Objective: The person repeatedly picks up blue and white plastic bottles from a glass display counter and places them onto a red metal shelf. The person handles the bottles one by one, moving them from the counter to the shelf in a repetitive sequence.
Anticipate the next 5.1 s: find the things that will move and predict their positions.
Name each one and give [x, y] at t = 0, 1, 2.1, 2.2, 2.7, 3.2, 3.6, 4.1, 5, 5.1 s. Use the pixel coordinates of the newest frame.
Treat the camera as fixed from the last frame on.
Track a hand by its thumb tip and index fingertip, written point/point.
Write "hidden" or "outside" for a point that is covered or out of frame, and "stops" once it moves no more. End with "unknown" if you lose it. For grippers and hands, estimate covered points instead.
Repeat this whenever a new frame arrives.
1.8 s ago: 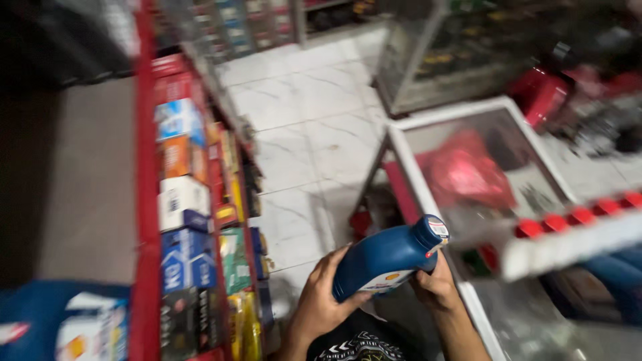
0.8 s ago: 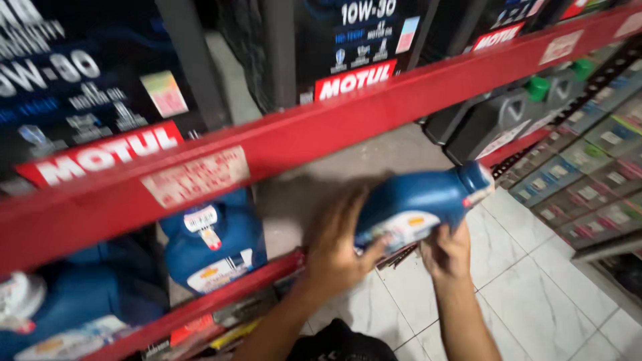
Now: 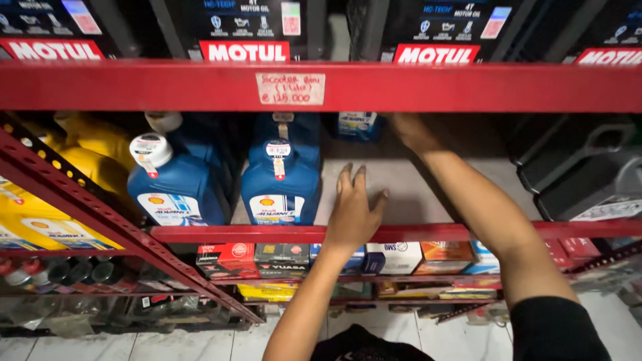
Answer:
blue Shell oil bottle: [359, 122] hidden hidden hidden hidden hidden hidden hidden hidden [399, 179]
left hand: [386, 194]/[361, 165] [385, 199]/[365, 167] outside outside outside outside outside outside outside outside
right hand: [375, 103]/[372, 82] [370, 120]/[370, 113] outside outside outside outside outside outside outside outside

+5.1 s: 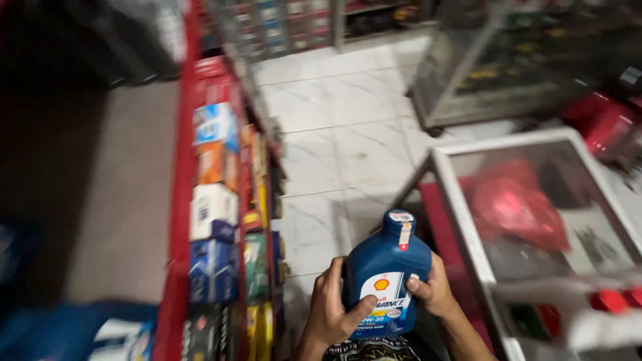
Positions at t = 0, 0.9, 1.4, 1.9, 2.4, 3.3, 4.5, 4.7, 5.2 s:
blue Shell oil bottle: [387, 279] [176, 212] [3, 223] outside outside hidden hidden hidden hidden
left hand: [375, 295]/[360, 260] [198, 250]/[142, 221] [76, 243]/outside [77, 253]/outside [83, 252]/outside [156, 211]/[98, 210] [437, 309]/[449, 294] [442, 331]/[452, 315] [448, 345]/[452, 330]
right hand: [410, 280]/[400, 249] [203, 210]/[176, 183] [35, 223]/outside outside [5, 270]/outside [252, 238]/[235, 233] [615, 319]/outside outside outside

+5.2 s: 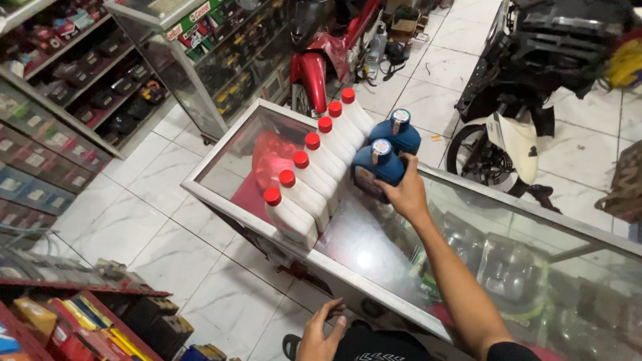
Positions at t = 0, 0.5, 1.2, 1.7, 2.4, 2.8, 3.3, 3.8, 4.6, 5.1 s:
blue Shell oil bottle: [378, 170] [382, 264] [311, 305] [223, 358] outside outside outside outside outside outside
left hand: [342, 318]/[340, 303] [379, 294]/[342, 256] [329, 318]/[288, 310] outside outside outside outside outside outside unknown
right hand: [375, 181]/[403, 157] [398, 279]/[396, 238] [343, 338]/[332, 311] outside outside outside outside outside outside outside

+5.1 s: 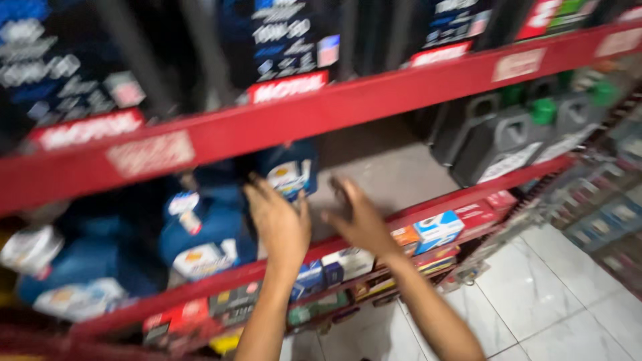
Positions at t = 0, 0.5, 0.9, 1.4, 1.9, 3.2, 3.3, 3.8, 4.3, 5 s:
left hand: [303, 192]/[251, 174] [365, 309]/[372, 299] [401, 356]/[410, 352] outside outside outside outside outside outside outside
right hand: [324, 217]/[333, 180] [398, 328]/[408, 302] outside outside unknown

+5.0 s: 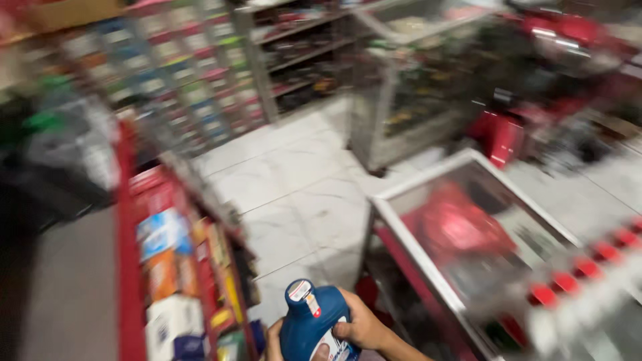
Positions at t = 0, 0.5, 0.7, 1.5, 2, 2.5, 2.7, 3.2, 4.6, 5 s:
blue Shell oil bottle: [316, 326] outside outside outside outside outside outside outside outside outside
left hand: [322, 345]/[290, 317] outside outside outside outside outside outside outside outside outside
right hand: [336, 330]/[317, 295] [249, 354]/[222, 331] outside outside outside outside outside outside outside outside

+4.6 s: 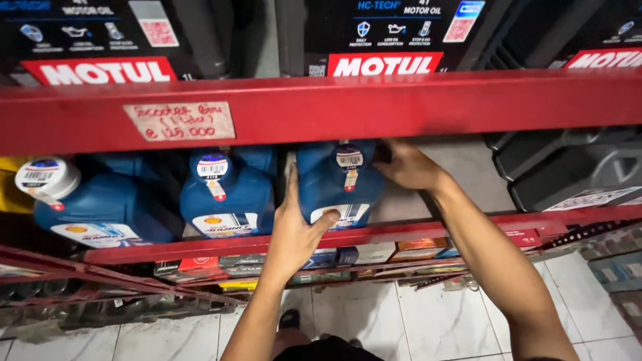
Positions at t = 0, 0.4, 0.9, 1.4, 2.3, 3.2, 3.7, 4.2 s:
blue Shell oil bottle: [319, 152] [330, 146] stops
blue Shell oil bottle: [340, 189] [343, 182] [364, 191] [349, 182] [343, 180] [342, 188] [336, 171] [336, 188]
left hand: [337, 211]/[292, 159] [341, 204]/[290, 153] [362, 213]/[317, 160] [348, 202]/[297, 154] [343, 204]/[296, 152] [344, 215]/[293, 166] [339, 199]/[294, 159] [340, 207]/[294, 164]
right hand: [374, 165]/[363, 130] [402, 78]/[404, 59] [380, 66]/[374, 50] [392, 72]/[381, 58] [388, 55]/[369, 44] [397, 64]/[368, 59] [381, 105]/[348, 108] [379, 137]/[349, 140]

